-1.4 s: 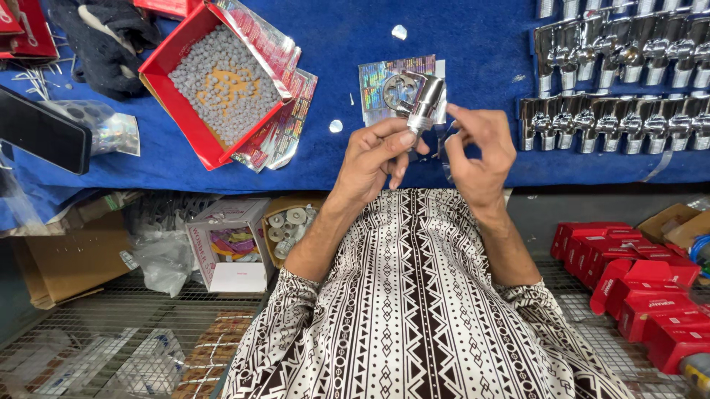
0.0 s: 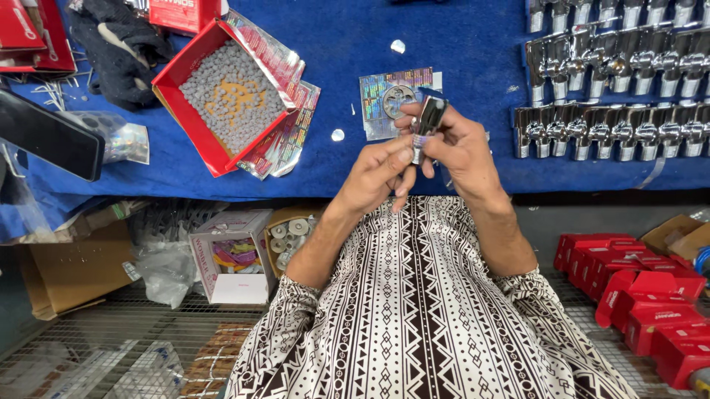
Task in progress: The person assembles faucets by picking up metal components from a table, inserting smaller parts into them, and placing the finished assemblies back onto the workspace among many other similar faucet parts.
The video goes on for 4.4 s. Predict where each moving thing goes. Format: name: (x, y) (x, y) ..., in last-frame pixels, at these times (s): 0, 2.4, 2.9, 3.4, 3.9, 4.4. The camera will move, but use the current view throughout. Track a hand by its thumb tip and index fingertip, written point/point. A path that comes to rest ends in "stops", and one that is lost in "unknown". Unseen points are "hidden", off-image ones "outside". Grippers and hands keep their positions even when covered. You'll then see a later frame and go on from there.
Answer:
chrome angle faucet: (426, 125) outside hidden hidden hidden hidden
chrome angle faucet: hidden outside outside (352, 27) (398, 112) (443, 134)
left hand: (404, 147)/(433, 140) (418, 135)/(433, 133) (355, 57)/(360, 50) outside (375, 142)/(359, 124) (214, 97)/(213, 91)
right hand: (426, 138)/(410, 111) outside (619, 12)/outside (438, 159)/(431, 151) (394, 128)/(374, 100) (421, 153)/(417, 124)

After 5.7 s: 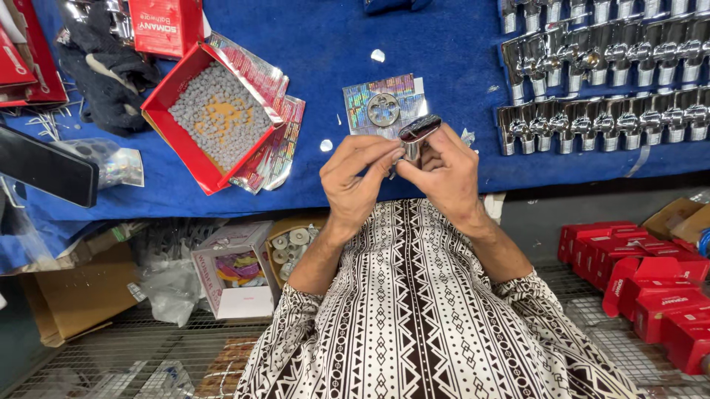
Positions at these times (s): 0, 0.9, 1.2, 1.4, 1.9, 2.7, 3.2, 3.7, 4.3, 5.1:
chrome angle faucet: (415, 140) (415, 159) (429, 154) (425, 160) (412, 161) (374, 103) (392, 54) (416, 112) (416, 120) (399, 107)
small holographic sticker: hidden hidden hidden hidden hidden hidden (416, 84) (446, 59) (428, 65) (412, 122)
left hand: (395, 154)/(394, 141) (399, 171)/(398, 124) (382, 154)/(409, 141) (401, 160)/(414, 146) (401, 173)/(400, 151) (363, 128)/(378, 115) (386, 77)/(392, 75) (406, 144)/(410, 128) (412, 154)/(416, 133) (395, 144)/(400, 124)
right hand: (398, 158)/(408, 130) (404, 184)/(406, 149) (410, 184)/(405, 144) (414, 181)/(413, 133) (423, 167)/(415, 150) (411, 79)/(413, 70) (415, 83)/(419, 79) (458, 99)/(459, 69) (448, 95)/(447, 73) (452, 132)/(430, 121)

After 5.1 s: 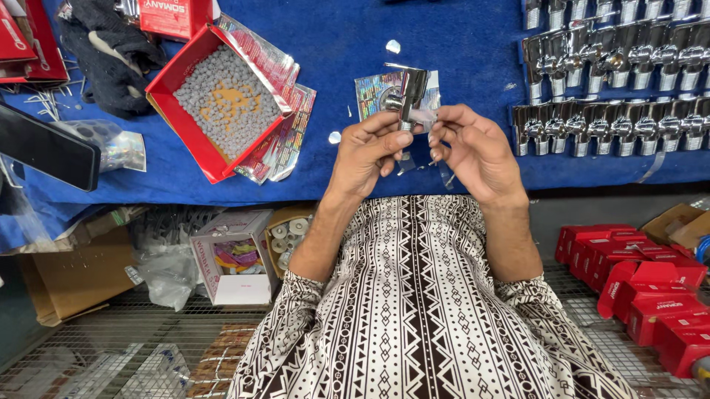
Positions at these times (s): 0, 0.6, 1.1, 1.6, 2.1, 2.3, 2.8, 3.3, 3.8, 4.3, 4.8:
chrome angle faucet: (409, 100) (424, 109) (437, 116) (444, 121) (434, 149) (434, 148) (432, 144) outside outside outside hidden
left hand: (404, 137)/(410, 117) (411, 142)/(425, 126) (424, 150)/(432, 132) (429, 156)/(440, 135) (422, 166)/(433, 142) (423, 164)/(433, 140) (427, 169)/(443, 153) (426, 154)/(438, 141) (420, 143)/(431, 132) stops
right hand: (464, 127)/(441, 115) (438, 122)/(439, 115) (445, 124)/(440, 108) (447, 138)/(447, 115) (422, 166)/(423, 142) (422, 163)/(421, 141) (448, 145)/(442, 125) outside outside outside outside

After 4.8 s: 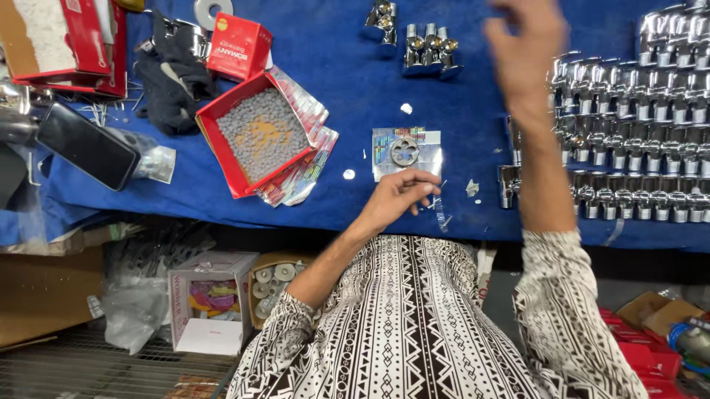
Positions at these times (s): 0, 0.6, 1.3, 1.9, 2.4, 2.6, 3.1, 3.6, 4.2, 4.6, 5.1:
chrome angle faucet: (376, 18) outside (427, 184) (432, 178) (449, 171) (469, 156) (468, 147) (467, 146) (440, 174) (437, 172) (435, 177)
left hand: (428, 188)/(437, 182) (390, 181)/(398, 172) (419, 190)/(423, 172) (418, 185)/(422, 168) (360, 164)/(361, 154) (259, 131)/(260, 124) (256, 130)/(256, 127) (297, 140)/(292, 131) (427, 181)/(432, 168) (422, 181)/(427, 169) (421, 186)/(422, 155)
right hand: (499, 23)/outside outside (437, 201)/(445, 169) (442, 185)/(441, 173) (435, 185)/(440, 161) (456, 167)/(464, 145) (456, 160)/(464, 138) (455, 161)/(463, 142) (425, 190)/(442, 174) stops

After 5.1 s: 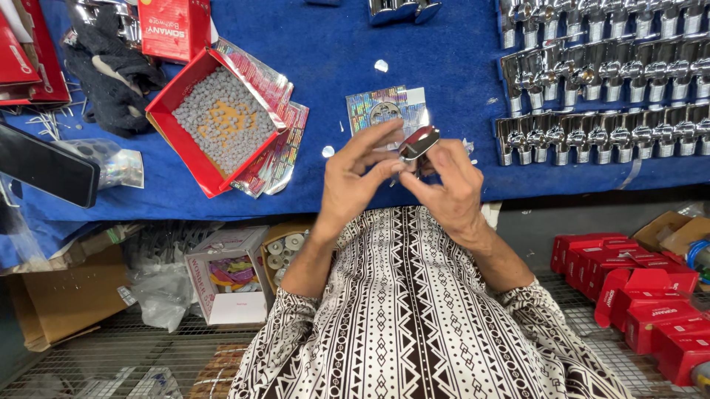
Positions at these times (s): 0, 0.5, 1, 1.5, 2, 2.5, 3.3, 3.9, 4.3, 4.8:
chrome angle faucet: (415, 150) (414, 159) (420, 156) (411, 160) (404, 153) (374, 69) (378, 70) (407, 128) (421, 134) (398, 119)
small holographic sticker: hidden hidden hidden hidden hidden hidden hidden (417, 67) (447, 63) (451, 89)
left hand: (398, 165)/(395, 128) (398, 174)/(408, 158) (397, 175)/(394, 127) (397, 179)/(397, 158) (392, 169)/(393, 150) (372, 93)/(379, 92) (372, 90)/(381, 89) (386, 148)/(420, 153) (403, 151)/(431, 150) (399, 150)/(413, 141)
right hand: (403, 169)/(418, 143) (403, 181)/(416, 160) (409, 179)/(413, 149) (434, 171)/(428, 145) (429, 159)/(417, 134) (408, 99)/(409, 76) (427, 99)/(431, 94) (424, 105)/(435, 67) (444, 100)/(464, 66) (469, 113)/(468, 91)

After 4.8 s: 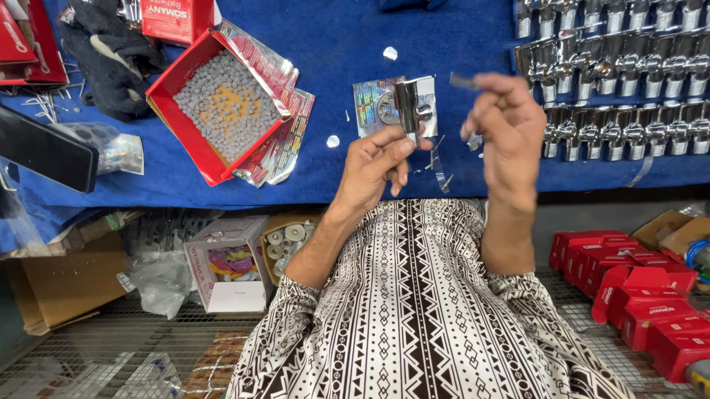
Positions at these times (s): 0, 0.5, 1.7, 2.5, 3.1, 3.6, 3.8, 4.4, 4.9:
chrome angle faucet: (407, 111) (415, 108) (413, 104) (423, 106) (421, 113) (439, 130) (604, 12) outside outside
small holographic sticker: (463, 81) (417, 130) (409, 120) (413, 125) (416, 129) (436, 142) hidden hidden hidden
left hand: (407, 143)/(421, 134) (410, 140)/(423, 132) (405, 134)/(422, 124) (410, 142)/(423, 133) (416, 151)/(414, 129) (429, 155)/(445, 145) (439, 148)/(452, 138) (415, 139)/(425, 132) (424, 141)/(434, 136)
right hand: (480, 106)/(480, 83) (451, 145)/(433, 130) (449, 141)/(447, 114) (433, 139)/(420, 127) (451, 139)/(451, 117) (457, 132)/(466, 114) (582, 24)/(602, 6) outside outside

